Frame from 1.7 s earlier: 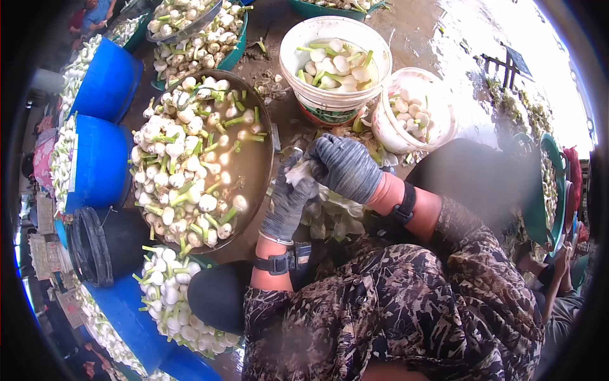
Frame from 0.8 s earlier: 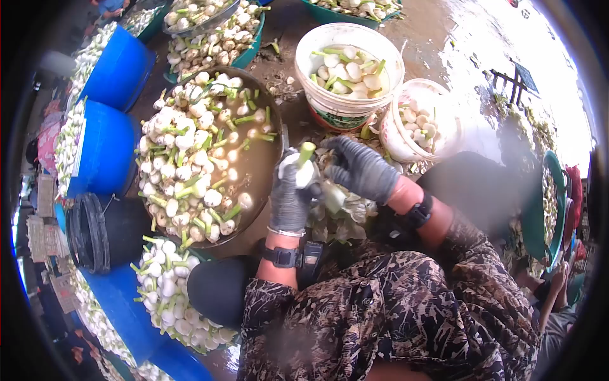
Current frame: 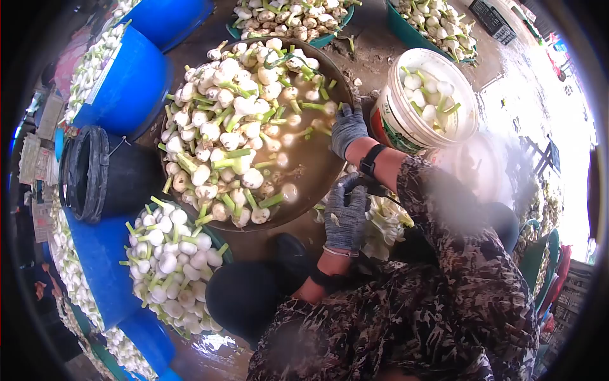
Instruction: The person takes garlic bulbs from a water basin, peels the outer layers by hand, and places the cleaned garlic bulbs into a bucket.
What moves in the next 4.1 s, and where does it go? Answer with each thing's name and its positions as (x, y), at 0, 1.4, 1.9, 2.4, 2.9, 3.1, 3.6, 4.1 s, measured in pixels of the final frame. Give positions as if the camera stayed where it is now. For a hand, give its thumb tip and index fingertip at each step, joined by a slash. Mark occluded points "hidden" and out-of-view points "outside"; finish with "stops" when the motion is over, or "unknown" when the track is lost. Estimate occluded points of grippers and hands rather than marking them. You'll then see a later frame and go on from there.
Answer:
white garlic bulb with green stem: hidden (402, 188) (389, 181) (392, 181) (392, 181) (394, 184) (404, 185) (404, 201)
left hand: (362, 189)/(360, 177) (400, 193)/(397, 172) (392, 187)/(382, 164) (396, 188)/(385, 169) (391, 185)/(379, 166) (394, 190)/(382, 172) (391, 185)/(399, 169) (418, 213)/(412, 181)
right hand: (332, 137)/(337, 123) (423, 165)/(421, 168) (422, 182)/(422, 175) (412, 182)/(417, 179) (419, 185)/(423, 184) (417, 185)/(422, 182) (439, 179)/(441, 166) (409, 194)/(413, 189)

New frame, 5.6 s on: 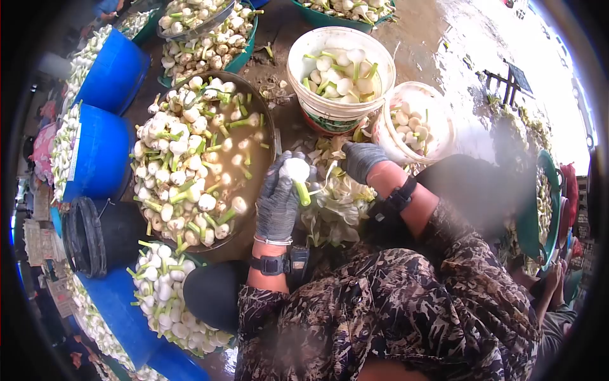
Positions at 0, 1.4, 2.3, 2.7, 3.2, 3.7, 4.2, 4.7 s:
white garlic bulb with green stem: hidden hidden (235, 150) (277, 173) (301, 168) stops
left hand: (289, 176)/(289, 156) (260, 180)/(261, 168) (217, 195)/(216, 185) (259, 174)/(275, 161) (311, 167)/(305, 153) (298, 169)/(290, 155) (303, 171)/(291, 158) (307, 174)/(293, 160)
right hand: (337, 158)/(345, 149) (246, 131)/(254, 147) (247, 172)/(247, 169) (295, 171)/(287, 155) (322, 159)/(324, 155) (317, 155)/(318, 150) (316, 165)/(323, 159) (320, 168)/(325, 164)

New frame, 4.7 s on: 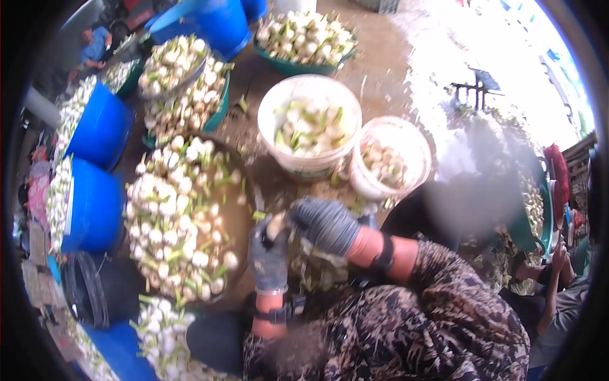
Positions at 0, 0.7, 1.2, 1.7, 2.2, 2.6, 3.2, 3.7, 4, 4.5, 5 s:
white garlic bulb with green stem: (276, 226) (279, 231) (269, 237) (274, 241) (278, 238) (286, 243) (290, 249) (282, 236) (287, 242) (265, 239) (283, 223)
left hand: (285, 230)/(271, 219) (286, 230)/(275, 222) (270, 240)/(268, 213) (273, 244)/(273, 218) (283, 248)/(280, 214) (300, 243)/(289, 214) (309, 252)/(287, 220) (299, 241)/(291, 223) (294, 245)/(288, 221) (238, 229)/(260, 219) (246, 226)/(244, 224)
right hand: (295, 224)/(299, 219) (297, 229)/(299, 220) (308, 201)/(310, 184) (305, 208)/(303, 199) (294, 236)/(290, 227) (292, 233)/(290, 226) (284, 231)/(285, 228) (291, 227)/(294, 222) (303, 213)/(309, 207) (281, 239)/(279, 231) (293, 204)/(298, 211)

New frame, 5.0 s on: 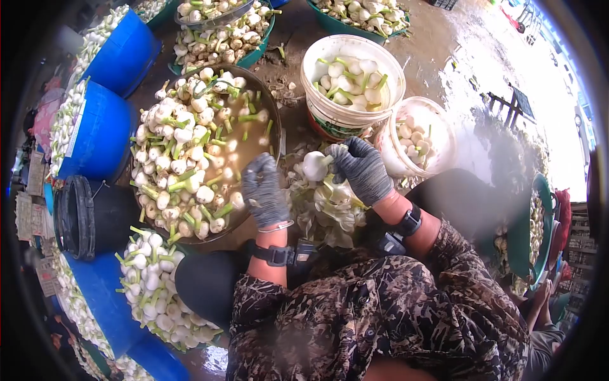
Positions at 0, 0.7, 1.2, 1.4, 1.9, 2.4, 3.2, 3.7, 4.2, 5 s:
white garlic bulb with green stem: hidden hidden (256, 148) (265, 163) (311, 169) (316, 182) (326, 192) (319, 209) (331, 215) (330, 218)
left hand: (273, 162)/(270, 159) (280, 178)/(286, 177) (254, 184)/(249, 177) (266, 179)/(264, 170) (319, 173)/(313, 160) (312, 188)/(310, 163) (336, 198)/(320, 177) (321, 209)/(317, 179) (345, 215)/(336, 186) (345, 227)/(337, 185)
right hand: (331, 148)/(333, 157) (284, 126)/(284, 113) (256, 153)/(255, 139) (265, 179)/(260, 154) (331, 168)/(336, 165) (337, 163)/(335, 164) (347, 188)/(351, 185) (362, 189)/(357, 169) (352, 222)/(351, 208) (345, 217)/(339, 204)

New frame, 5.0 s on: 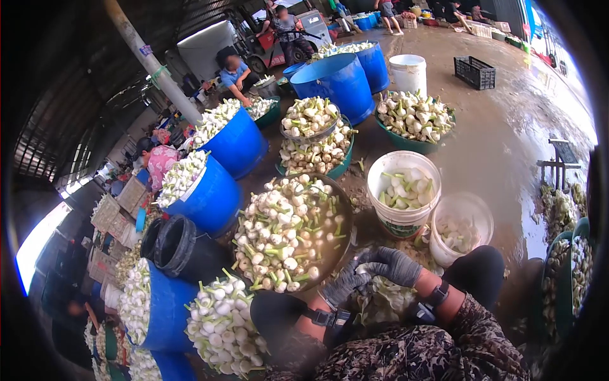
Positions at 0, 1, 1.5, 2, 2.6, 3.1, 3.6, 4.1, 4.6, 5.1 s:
white garlic bulb with green stem: (363, 271) (355, 244) hidden hidden hidden hidden hidden hidden hidden hidden
white garlic bulb with green stem: hidden hidden hidden hidden (341, 235) (361, 240) (355, 243) (354, 246) (355, 249) (342, 249)
left hand: (371, 277)/(372, 254) (356, 245)/(360, 234) (359, 249)/(345, 228) (324, 246)/(321, 239) (338, 245)/(345, 239) (364, 241)/(365, 236) (356, 242)/(354, 235) (357, 245)/(355, 242) (354, 250)/(354, 239) (349, 254)/(343, 243)
right hand: (369, 268)/(368, 262) (391, 246)/(397, 241) (409, 214)/(404, 220) (329, 250)/(333, 243) (339, 243)/(341, 227) (372, 238)/(376, 236) (366, 240)/(369, 237) (365, 243)/(369, 241) (371, 236)/(375, 236) (350, 250)/(354, 247)

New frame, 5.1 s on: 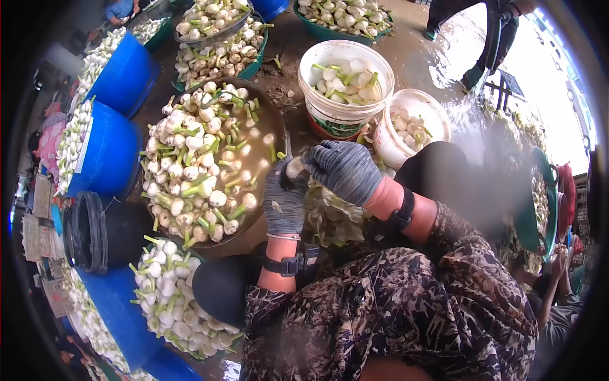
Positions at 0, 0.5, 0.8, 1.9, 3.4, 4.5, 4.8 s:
white garlic bulb with green stem: (296, 168) (290, 165) (285, 158) (273, 159) (277, 146) hidden hidden
left hand: (305, 172)/(292, 158) (293, 170)/(284, 154) (288, 162)/(280, 149) (265, 148)/(275, 147) (269, 143)/(282, 137) (275, 142)/(288, 152) (282, 147)/(288, 144)
right hand: (313, 168)/(317, 162) (309, 140)/(311, 138) (305, 144)/(306, 139) (280, 149)/(279, 141) (294, 140)/(290, 134) (304, 146)/(303, 147) (299, 145)/(298, 143)

